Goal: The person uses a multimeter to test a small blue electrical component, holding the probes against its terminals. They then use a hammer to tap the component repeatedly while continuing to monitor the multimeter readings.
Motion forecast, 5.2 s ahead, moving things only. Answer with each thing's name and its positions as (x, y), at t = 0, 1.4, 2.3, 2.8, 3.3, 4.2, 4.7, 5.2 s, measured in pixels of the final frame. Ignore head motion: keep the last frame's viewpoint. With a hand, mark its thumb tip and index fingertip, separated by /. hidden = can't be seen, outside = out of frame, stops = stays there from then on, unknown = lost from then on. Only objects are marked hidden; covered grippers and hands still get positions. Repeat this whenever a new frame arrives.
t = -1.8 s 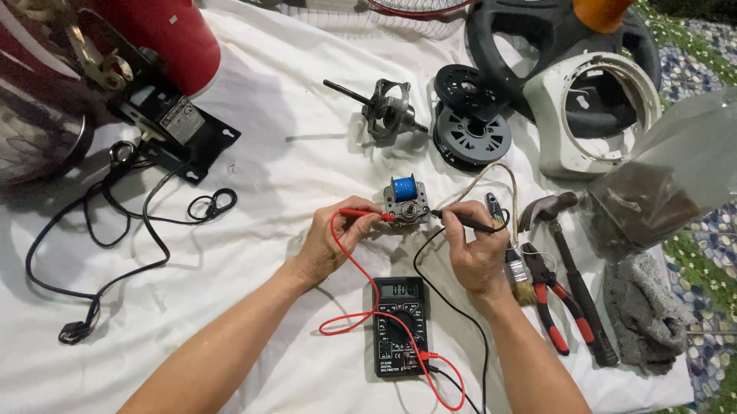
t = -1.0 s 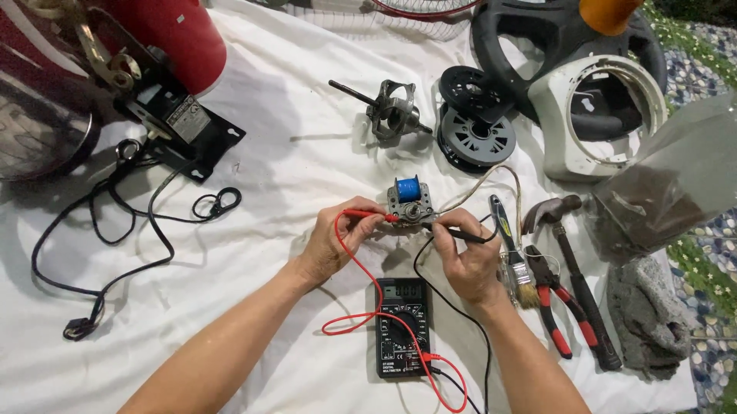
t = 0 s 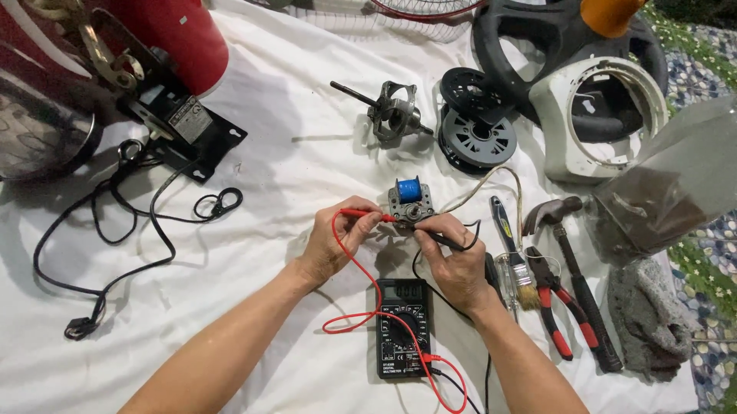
red multimeter probe: (367, 214) (367, 214) (366, 214) (366, 216) (368, 216) (374, 218) (372, 219) (330, 261)
black multimeter probe: (440, 238) (460, 230) (468, 225) (463, 233) (465, 226) (462, 232) (465, 229) (501, 294)
left hand: (382, 214)/(385, 216) (381, 217)/(382, 219) (380, 215)/(383, 217) (383, 214)/(386, 215) (383, 217)/(389, 216) (391, 218)/(396, 214) (388, 220)/(394, 218) (353, 266)/(341, 236)
right hand: (418, 229)/(416, 226) (441, 222)/(438, 225) (453, 215)/(449, 219) (444, 221)/(441, 226) (445, 217)/(443, 219) (445, 222)/(443, 224) (443, 223)/(440, 226) (480, 299)/(483, 307)

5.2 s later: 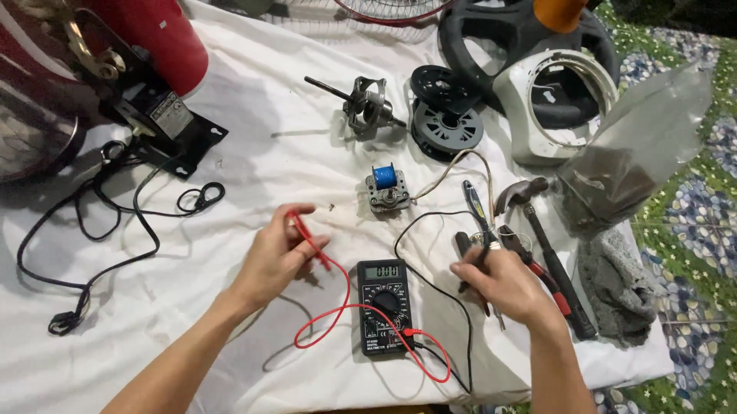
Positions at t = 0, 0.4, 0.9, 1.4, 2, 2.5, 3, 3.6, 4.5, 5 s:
red multimeter probe: (310, 239) (272, 276) hidden hidden hidden hidden hidden hidden hidden hidden
black multimeter probe: (476, 266) (496, 288) (489, 290) (478, 291) stops
small paintbrush: (481, 221) (481, 221) (481, 221) (481, 221) (481, 221) (481, 221) (481, 221) (545, 172) (431, 133) (440, 126)
left hand: (332, 242)/(320, 216) (271, 264)/(257, 238) (327, 289)/(334, 255) (352, 244)/(356, 223) (332, 223)/(331, 214) (333, 224)/(332, 216) (335, 226)/(335, 217) (335, 227)/(333, 217) (388, 217)/(373, 162) (389, 218)/(373, 162)
right hand: (455, 269)/(459, 278) (484, 280)/(501, 303) (507, 270)/(520, 299) (499, 212)/(504, 219) (476, 182)/(482, 182) (528, 166)/(530, 165) (530, 189)/(533, 185) (520, 192)/(527, 180) (419, 142)/(417, 145) (425, 136)/(423, 138)

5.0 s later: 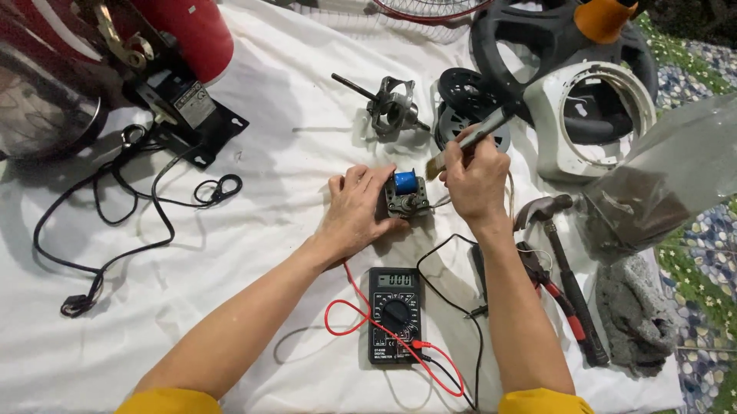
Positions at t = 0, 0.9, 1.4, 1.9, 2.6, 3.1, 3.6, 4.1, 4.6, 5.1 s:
small paintbrush: (470, 138) (462, 145) (462, 148) (414, 167) (459, 161) (471, 152) (465, 149) (419, 168) (455, 154) (474, 142)
left hand: (405, 224)/(394, 167) (406, 225)/(394, 166) (402, 228)/(391, 168) (404, 231)/(387, 181) (402, 228)/(388, 179) (403, 227)/(389, 179) (403, 229)/(390, 180) (404, 230)/(390, 190) (407, 228)/(392, 181) (404, 227)/(390, 179)
right hand: (452, 146)/(450, 147) (446, 151)/(445, 152) (436, 151)/(437, 152) (397, 165)/(401, 168) (439, 172)/(439, 169) (449, 156)/(450, 158) (437, 150)/(438, 151) (399, 166)/(401, 169) (429, 160)/(430, 165) (449, 148)/(450, 153)

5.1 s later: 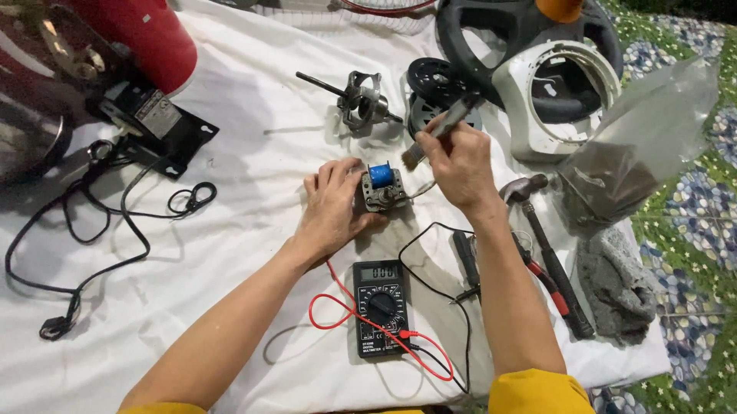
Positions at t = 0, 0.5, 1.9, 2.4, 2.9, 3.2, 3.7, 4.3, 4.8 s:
small paintbrush: (440, 129) (430, 134) (433, 150) (434, 138) (417, 156) (432, 154) (436, 140) (397, 161) (400, 163)
right hand: (418, 137)/(421, 142) (414, 139)/(419, 146) (409, 156)/(425, 168) (416, 138)/(419, 144) (395, 168)/(395, 160) (414, 164)/(413, 160) (419, 141)/(421, 143) (379, 159)/(378, 158) (375, 160)/(376, 165)

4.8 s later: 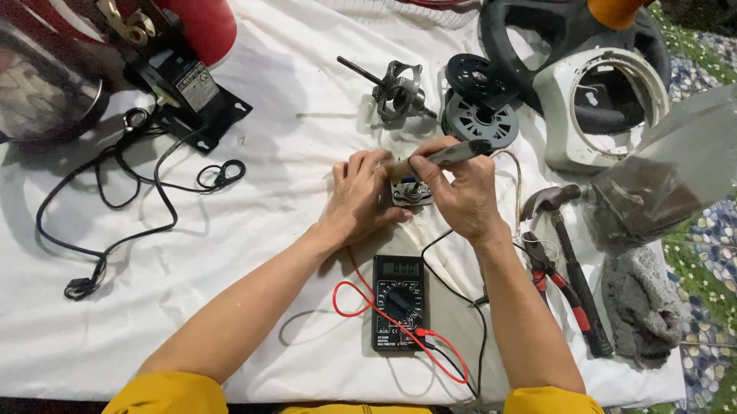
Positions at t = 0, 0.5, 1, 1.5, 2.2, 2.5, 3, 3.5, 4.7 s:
small paintbrush: (440, 158) (466, 149) (496, 138) (434, 172) (478, 151) (476, 138) (467, 146) (468, 152) (492, 133)
right hand: (414, 153)/(414, 158) (453, 143)/(449, 153) (472, 131)/(465, 144) (414, 178)/(413, 181) (457, 152)/(458, 165) (459, 135)/(455, 144) (440, 144)/(438, 147) (449, 158)/(447, 157) (473, 128)/(466, 133)

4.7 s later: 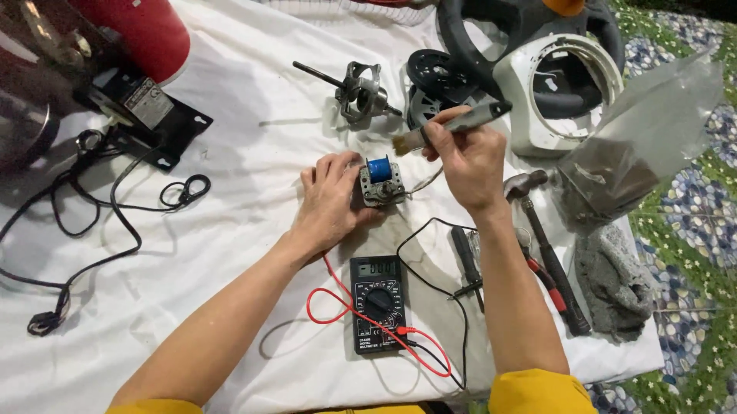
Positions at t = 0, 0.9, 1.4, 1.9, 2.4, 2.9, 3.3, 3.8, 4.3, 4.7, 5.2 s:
small paintbrush: (450, 127) (440, 134) (444, 130) (436, 134) (422, 139) (435, 135) (442, 135) (437, 138) (445, 141) (431, 152) (433, 141)
right hand: (431, 123)/(426, 129) (425, 128)/(421, 136) (429, 127)/(424, 133) (419, 129)/(414, 133) (408, 135)/(405, 135) (425, 132)/(422, 140) (428, 136)/(425, 145) (428, 138)/(425, 148) (431, 142)/(428, 154) (412, 155)/(413, 170) (424, 142)/(419, 157)

